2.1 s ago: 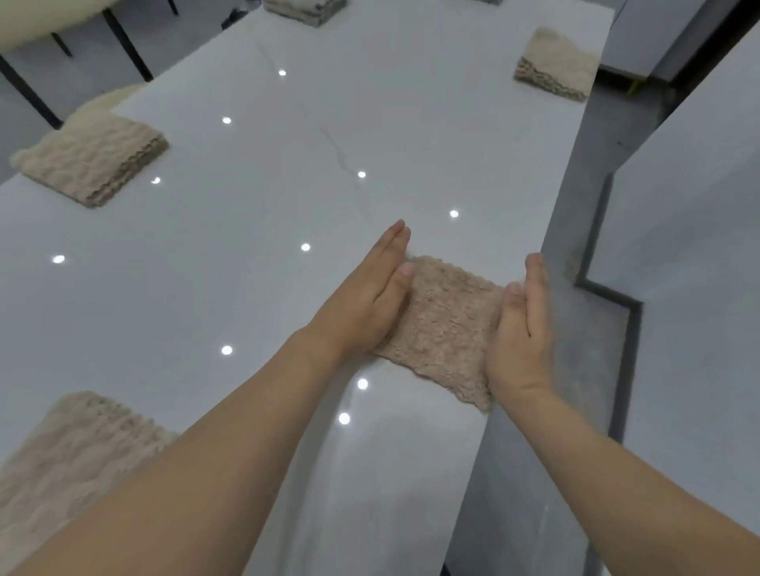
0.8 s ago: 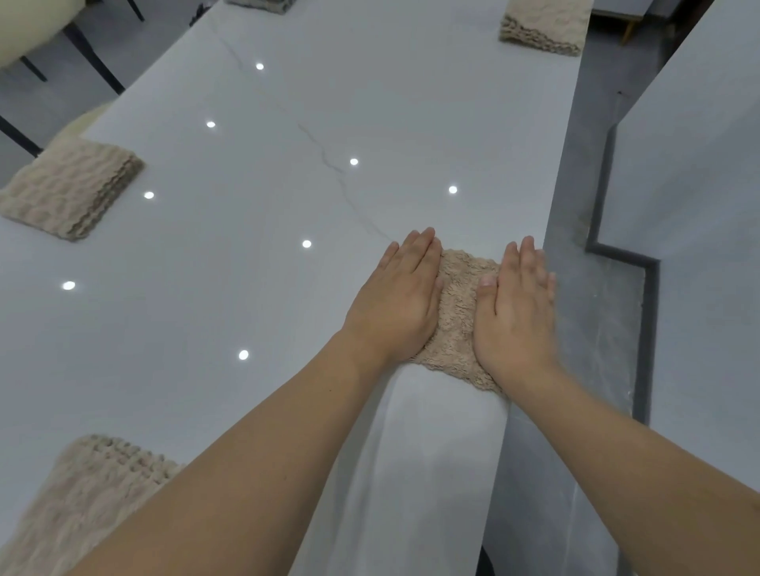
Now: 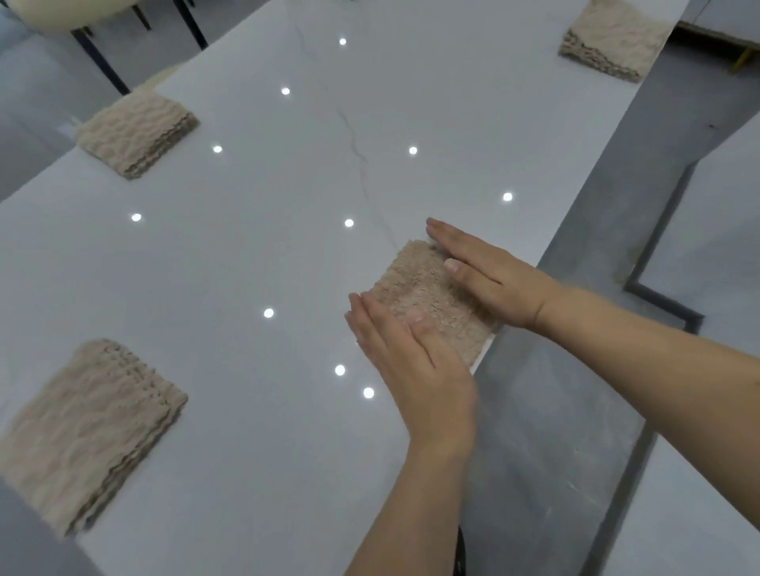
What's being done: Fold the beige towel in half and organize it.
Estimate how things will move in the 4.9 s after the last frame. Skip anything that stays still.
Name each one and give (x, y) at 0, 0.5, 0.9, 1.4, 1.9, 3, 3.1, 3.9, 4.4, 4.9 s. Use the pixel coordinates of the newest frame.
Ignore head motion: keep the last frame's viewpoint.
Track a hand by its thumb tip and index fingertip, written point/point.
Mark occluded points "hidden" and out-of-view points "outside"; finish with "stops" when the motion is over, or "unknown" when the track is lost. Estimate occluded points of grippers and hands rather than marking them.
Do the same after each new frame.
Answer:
left hand: (409, 315)/(360, 293) (415, 313)/(369, 295) (410, 331)/(370, 305) (418, 329)/(373, 301) (359, 290)/(339, 252) (163, 227)/(194, 195) (150, 216)/(180, 185) (108, 158)/(160, 137) (93, 107)/(160, 104) (129, 83)/(178, 85)
right hand: (446, 262)/(431, 227) (443, 279)/(418, 249) (448, 288)/(423, 253) (457, 283)/(431, 247) (419, 280)/(423, 237) (212, 235)/(250, 203) (202, 224)/(239, 193) (141, 193)/(191, 187) (119, 177)/(163, 187) (100, 151)/(128, 177)

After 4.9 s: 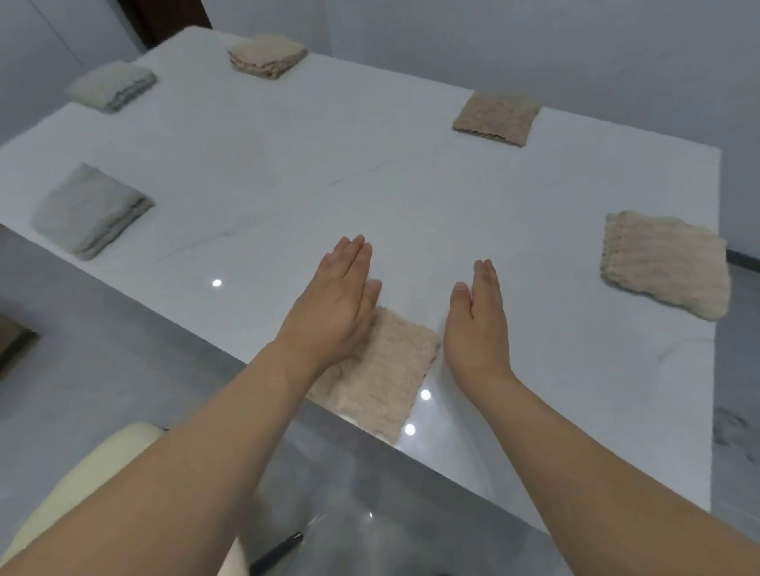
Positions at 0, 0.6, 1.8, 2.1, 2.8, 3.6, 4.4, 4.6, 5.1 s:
left hand: (373, 280)/(363, 245) (321, 313)/(331, 282) (351, 333)/(360, 298) (350, 333)/(358, 300) (320, 322)/(312, 283) (329, 367)/(285, 348) (331, 371)/(290, 365) stops
right hand: (464, 285)/(480, 260) (423, 352)/(450, 323) (414, 354)/(440, 323) (409, 356)/(439, 328) (433, 348)/(459, 308) (397, 310)/(376, 282) (374, 338)/(351, 308) stops

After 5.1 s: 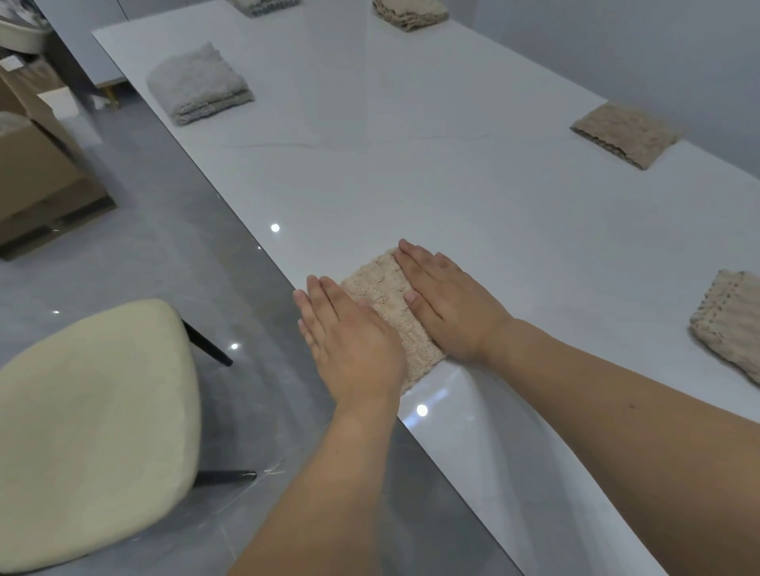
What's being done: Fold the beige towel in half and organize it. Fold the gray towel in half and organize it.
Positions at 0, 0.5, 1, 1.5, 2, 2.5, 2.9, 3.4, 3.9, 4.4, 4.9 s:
beige folded towel: (387, 318) (417, 306) stops
left hand: (354, 306)/(318, 283) (333, 273)/(293, 248) (256, 151)/(229, 120) (218, 76)/(195, 53) (282, 22)/(268, 0) outside outside outside outside (219, 16)/(238, 7) (191, 36)/(219, 34)
right hand: (409, 289)/(398, 252) (411, 236)/(406, 197) (338, 163)/(345, 130) (289, 86)/(300, 65) (329, 43)/(344, 31) (322, 2)/outside outside outside outside (256, 46)/(288, 51) (219, 67)/(251, 68)

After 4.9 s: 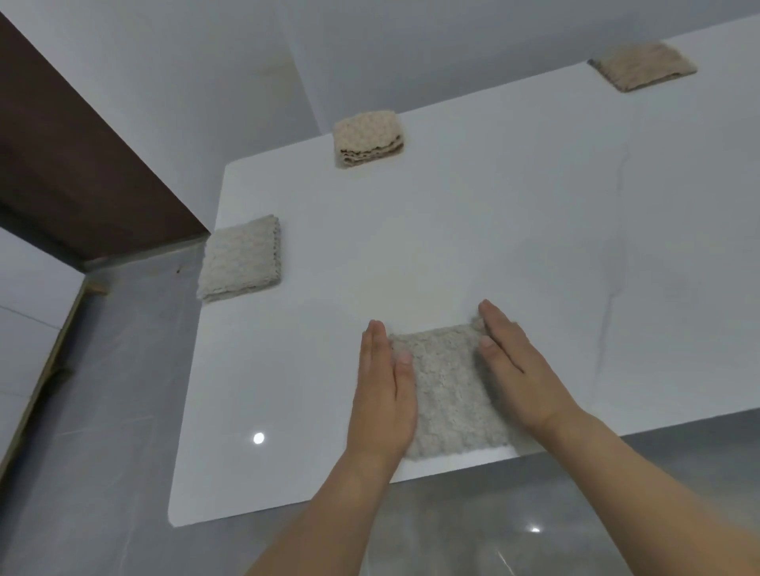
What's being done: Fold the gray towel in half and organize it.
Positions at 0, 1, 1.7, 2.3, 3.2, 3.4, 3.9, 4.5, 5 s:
gray folded towel: (451, 392) (437, 404) (446, 399) (442, 400) (473, 408) stops
left hand: (403, 351)/(377, 319) (388, 384)/(373, 345) (356, 361)/(344, 328) (436, 340)/(460, 312) (353, 273)/(378, 244) (317, 221)/(343, 198) (286, 158)/(303, 135) (309, 105)/(328, 90) (367, 103)/(389, 96)
right hand: (482, 336)/(481, 301) (464, 355)/(465, 315) (564, 354)/(570, 328) (487, 403)/(541, 392) (419, 289)/(467, 263) (361, 238)/(404, 217) (326, 184)/(362, 175) (336, 140)/(366, 142) (372, 132)/(399, 135)

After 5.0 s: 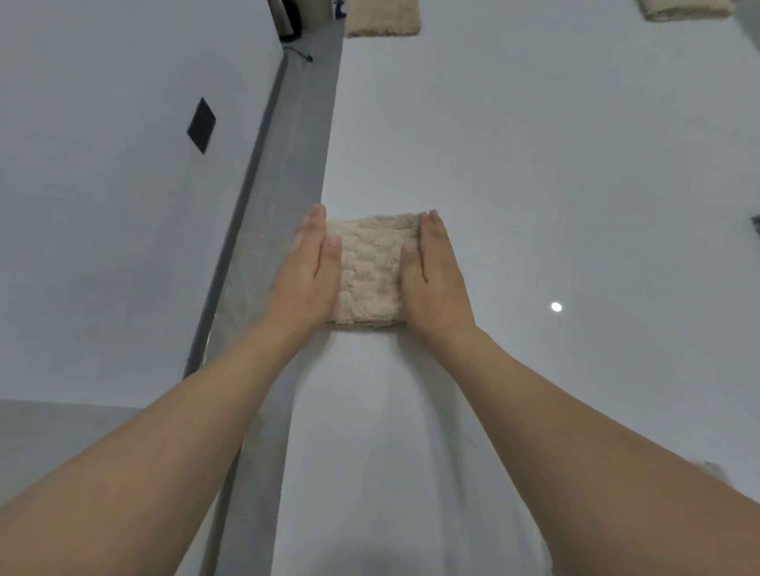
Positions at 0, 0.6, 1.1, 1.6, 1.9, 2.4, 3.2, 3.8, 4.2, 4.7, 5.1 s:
light beige folded towel: (372, 270) (373, 272) (375, 274) (365, 270) (362, 270) (362, 271) (355, 262) stops
light gray folded towel: (625, 561) (625, 561) (625, 561) (625, 561) (625, 561) (625, 561) (625, 561) (625, 561) (641, 551) (638, 547) (637, 544)
left hand: (331, 236)/(318, 205) (345, 247)/(332, 218) (346, 255)/(332, 223) (334, 260)/(327, 218) (368, 193)/(389, 171) (398, 224)/(429, 212) (459, 246)/(460, 205) (540, 364)/(517, 317) (577, 474)/(551, 414) (618, 535)/(578, 459) (613, 530)/(573, 454)
right hand: (411, 245)/(428, 213) (404, 259)/(419, 223) (411, 272)/(427, 236) (437, 270)/(455, 248) (419, 301)/(468, 295) (401, 286)/(453, 292) (546, 303)/(570, 274) (716, 387)/(705, 345) (757, 505)/(731, 438) (722, 543)/(682, 453) (716, 538)/(681, 454)

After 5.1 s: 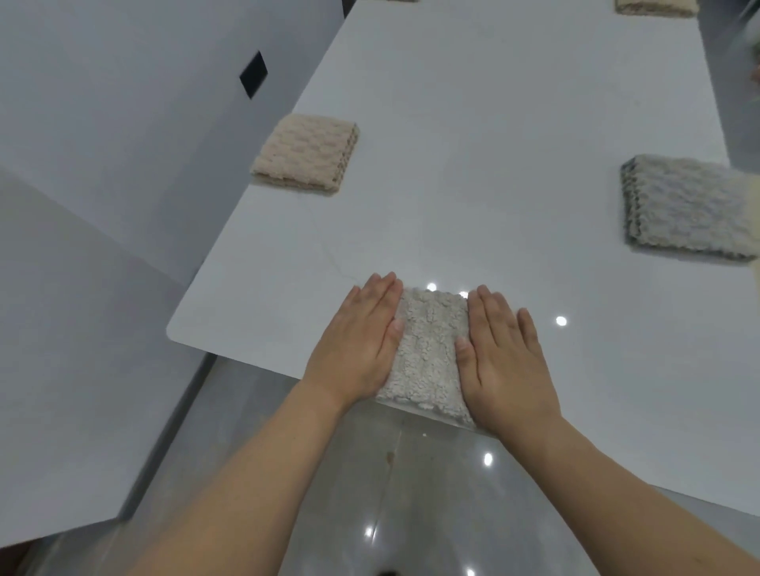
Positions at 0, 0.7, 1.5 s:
light gray folded towel: (427, 353) (418, 350) (403, 352)
left hand: (397, 316)/(396, 278) (376, 360)/(334, 350) (378, 362)/(331, 369)
right hand: (465, 335)/(474, 295) (443, 296)/(407, 269) (431, 308)/(389, 289)

